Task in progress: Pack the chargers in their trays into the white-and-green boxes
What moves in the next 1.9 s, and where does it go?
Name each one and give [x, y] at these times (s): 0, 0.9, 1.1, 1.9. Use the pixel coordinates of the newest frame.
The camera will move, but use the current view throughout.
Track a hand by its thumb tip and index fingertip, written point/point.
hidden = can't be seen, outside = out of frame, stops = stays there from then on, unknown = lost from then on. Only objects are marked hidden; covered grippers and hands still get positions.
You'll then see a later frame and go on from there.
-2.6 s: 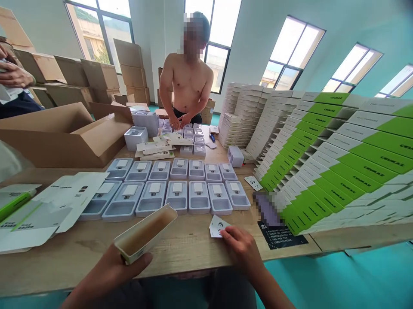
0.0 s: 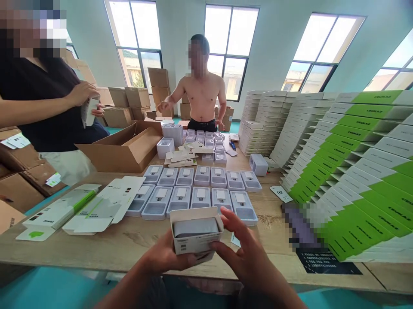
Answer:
white-and-green box: [196, 234] [209, 260] [208, 263] [206, 260]
left hand: [197, 259]/[207, 235] [184, 265]/[193, 262] [182, 268]/[192, 264] [191, 261]/[202, 254]
right hand: [217, 248]/[223, 211] [229, 264]/[223, 262] [224, 271]/[220, 268] [220, 272]/[217, 261]

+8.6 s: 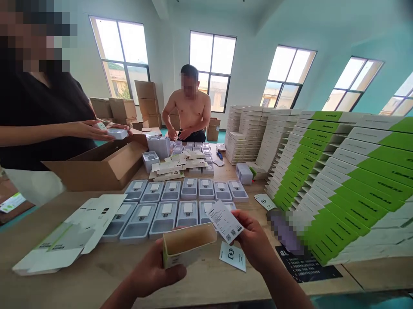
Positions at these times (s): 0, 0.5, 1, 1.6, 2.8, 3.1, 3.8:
white-and-green box: [188, 245] [186, 254] [178, 259] [178, 252] [197, 274] [196, 283] [194, 291]
white tray with charger: [229, 209] [229, 209] [229, 209] [241, 223] [199, 250] hidden hidden
small white leaflet: [224, 221] [207, 274] hidden hidden hidden hidden hidden
left hand: [186, 269]/[193, 239] [174, 273]/[189, 242] [170, 274]/[183, 240] [174, 267]/[181, 231] [181, 280]/[174, 242] [175, 294]/[182, 273] [181, 293]/[184, 289]
right hand: [226, 224]/[227, 218] [230, 278]/[219, 276] [235, 231]/[231, 223] [249, 238]/[250, 220] [216, 273]/[222, 239] [216, 291]/[210, 273] [205, 292]/[206, 290]

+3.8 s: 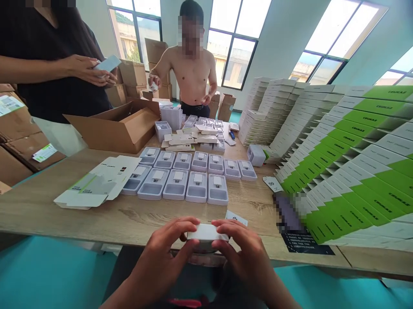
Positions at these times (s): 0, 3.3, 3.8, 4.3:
white-and-green box: [207, 238] [264, 146] [268, 152] [268, 152]
right hand: [215, 241]/[216, 239] [259, 152]/[259, 148] unknown

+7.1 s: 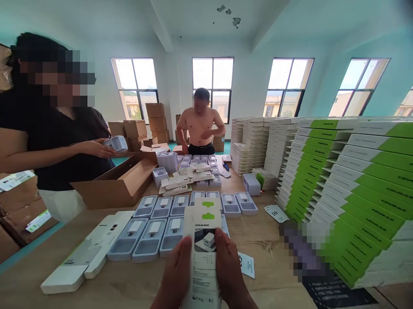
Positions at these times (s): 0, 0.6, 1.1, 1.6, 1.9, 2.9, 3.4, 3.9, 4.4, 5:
white-and-green box: [204, 253] [198, 246] [204, 248] [192, 253] [200, 268] [201, 272] [206, 286] [211, 285] [209, 280] [206, 284]
left hand: [192, 235]/[200, 245] [187, 237]/[202, 238] [183, 281]/[207, 234] [188, 264]/[211, 257] [189, 268]/[202, 247] [181, 286]/[214, 266] [188, 295]/[221, 277] [190, 298]/[195, 294] [189, 299]/[197, 287] outside/[193, 292]
right hand: [215, 227]/[205, 239] [214, 248]/[205, 253] [228, 227]/[203, 233] [204, 245]/[207, 258] [206, 251]/[223, 271] [227, 284]/[222, 259] [222, 296]/[220, 279] [219, 275]/[217, 291] [216, 277]/[223, 284] [216, 282]/[211, 286]

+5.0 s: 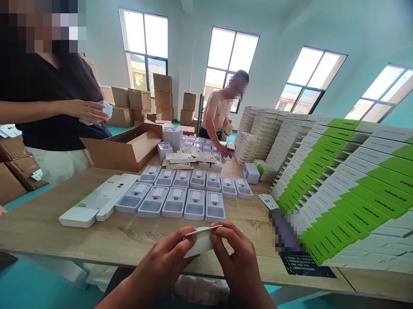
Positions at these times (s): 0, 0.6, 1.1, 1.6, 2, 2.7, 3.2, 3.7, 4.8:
white-and-green box: [202, 241] [199, 232] [198, 232] [198, 233] [199, 236] [201, 236] [181, 252] [203, 228] [191, 222]
white tray with charger: [214, 206] [214, 206] [214, 206] [214, 206] [214, 206] [214, 206] [214, 206] [214, 206] [226, 250]
small white leaflet: [238, 228] [238, 228] [238, 228] [238, 228] [237, 228] [235, 228] [233, 228] [245, 270] hidden
left hand: [190, 254]/[196, 241] [186, 243]/[186, 228] unknown
right hand: [216, 238]/[211, 240] [209, 240]/[209, 228] unknown

